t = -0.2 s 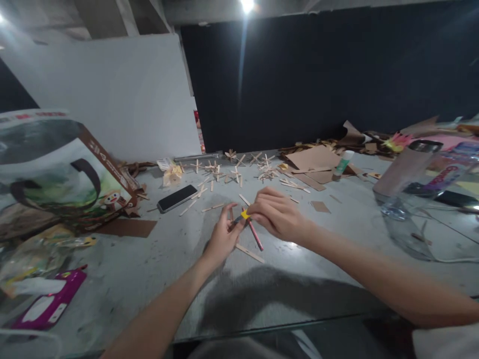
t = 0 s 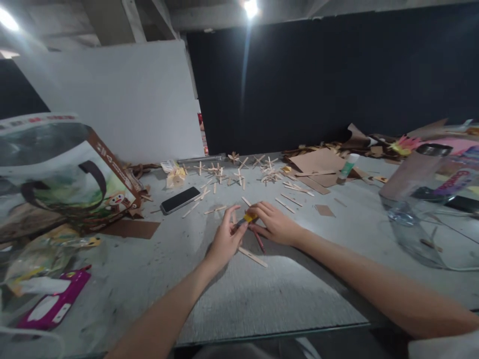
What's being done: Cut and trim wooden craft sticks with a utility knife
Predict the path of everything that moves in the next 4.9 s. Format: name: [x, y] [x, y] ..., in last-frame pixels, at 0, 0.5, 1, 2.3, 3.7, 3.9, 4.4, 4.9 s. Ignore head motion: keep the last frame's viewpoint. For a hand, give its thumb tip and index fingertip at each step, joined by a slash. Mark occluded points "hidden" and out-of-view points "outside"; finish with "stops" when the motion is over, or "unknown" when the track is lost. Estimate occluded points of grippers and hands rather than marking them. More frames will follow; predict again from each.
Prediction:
right hand: [248, 224]/[245, 217] [248, 223]/[239, 217] [251, 219]/[243, 216] [253, 220]/[244, 217] [260, 217]/[245, 215] [261, 215]/[246, 214] [258, 218]/[245, 216] [259, 222]/[245, 216]

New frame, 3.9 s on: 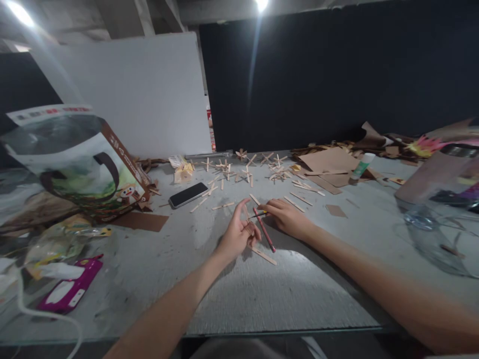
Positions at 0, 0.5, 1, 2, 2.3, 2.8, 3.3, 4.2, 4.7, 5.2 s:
left hand: [261, 219]/[250, 199] [262, 221]/[251, 201] [264, 223]/[252, 202] [254, 212]/[250, 219] [253, 211]/[251, 220] [253, 210]/[251, 220] [254, 211]/[251, 220] [255, 212]/[254, 222] [255, 215]/[254, 224] [254, 215]/[252, 226]

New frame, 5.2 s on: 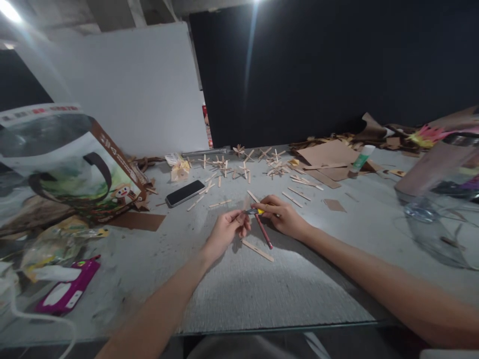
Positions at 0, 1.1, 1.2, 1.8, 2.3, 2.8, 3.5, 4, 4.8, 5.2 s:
left hand: [250, 214]/[248, 224] [250, 214]/[248, 225] [250, 214]/[248, 225] [251, 214]/[249, 225] [250, 214]/[249, 225] [249, 211]/[249, 219] [247, 208]/[243, 211] [247, 208]/[241, 213] [250, 212]/[242, 216] [252, 215]/[250, 226]

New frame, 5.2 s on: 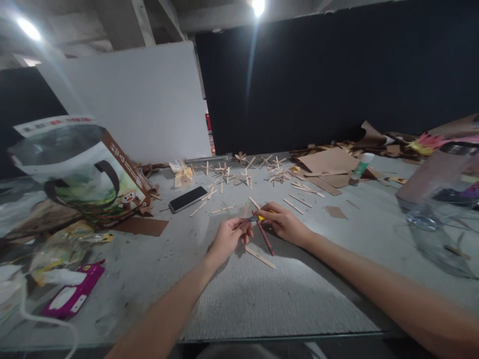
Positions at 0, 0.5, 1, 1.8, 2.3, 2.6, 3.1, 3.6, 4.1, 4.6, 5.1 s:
yellow and black utility knife: [261, 218] [262, 217] [261, 217] [260, 217] [260, 218] [261, 217] [261, 218] [263, 217] [261, 218] [262, 214] [271, 205]
left hand: [254, 221]/[252, 231] [253, 221]/[252, 232] [252, 220]/[253, 229] [253, 220]/[253, 230] [253, 221]/[252, 231] [253, 220]/[253, 230] [254, 221]/[253, 232] [255, 221]/[254, 232] [254, 220]/[253, 231] [254, 218]/[252, 227] [249, 214]/[242, 203]
right hand: [265, 219]/[249, 215] [266, 216]/[249, 213] [265, 216]/[249, 211] [266, 216]/[248, 212] [264, 217]/[248, 213] [264, 216]/[248, 212] [263, 218]/[248, 215] [266, 217]/[250, 213] [265, 217]/[248, 212] [272, 215]/[250, 206] [272, 209]/[260, 202]

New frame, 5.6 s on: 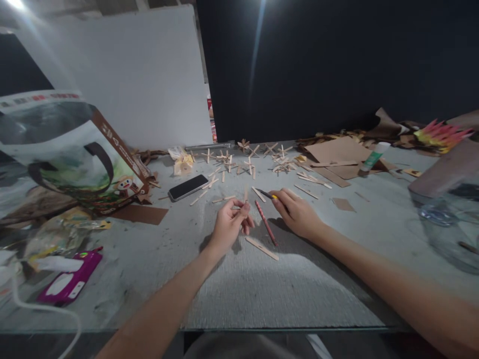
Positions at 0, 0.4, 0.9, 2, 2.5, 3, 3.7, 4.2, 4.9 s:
yellow and black utility knife: [274, 197] [275, 201] [270, 208] [265, 213] [265, 212] [265, 218] [268, 222] stops
left hand: [252, 203]/[244, 210] [254, 205]/[246, 211] [242, 203]/[242, 201] [245, 205]/[240, 209] [245, 205]/[240, 207] [243, 209]/[241, 208] [244, 211]/[244, 211] [243, 202]/[242, 210] [241, 199]/[240, 210]
right hand: [273, 202]/[265, 198] [272, 204]/[266, 199] [263, 209]/[255, 203] [259, 215]/[251, 210] [258, 214]/[251, 211] [259, 216]/[251, 214] [259, 217]/[251, 221] [258, 214]/[253, 225] [254, 215]/[250, 225]

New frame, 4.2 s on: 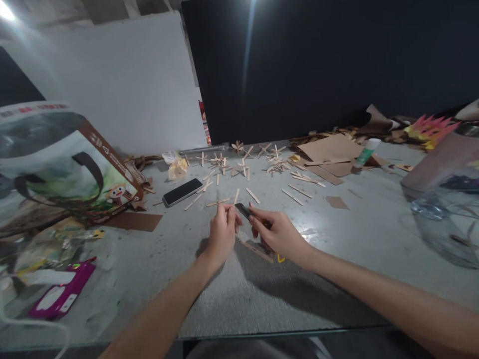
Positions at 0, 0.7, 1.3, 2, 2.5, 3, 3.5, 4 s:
wooden craft stick: [237, 198] [235, 198] [233, 199] [232, 199] [227, 196] [229, 198] [233, 198] [234, 199]
left hand: [235, 206]/[235, 214] [233, 204]/[233, 214] [232, 202]/[231, 214] [231, 201]/[231, 214] [227, 198]/[227, 210] [229, 202]/[227, 204] [234, 206]/[231, 205] [234, 206]/[233, 207]
right hand: [249, 218]/[245, 229] [244, 220]/[242, 229] [244, 218]/[244, 230] [244, 216]/[239, 223] [247, 213]/[238, 214] [250, 212]/[243, 212] [248, 216]/[239, 216] [247, 215]/[239, 222]

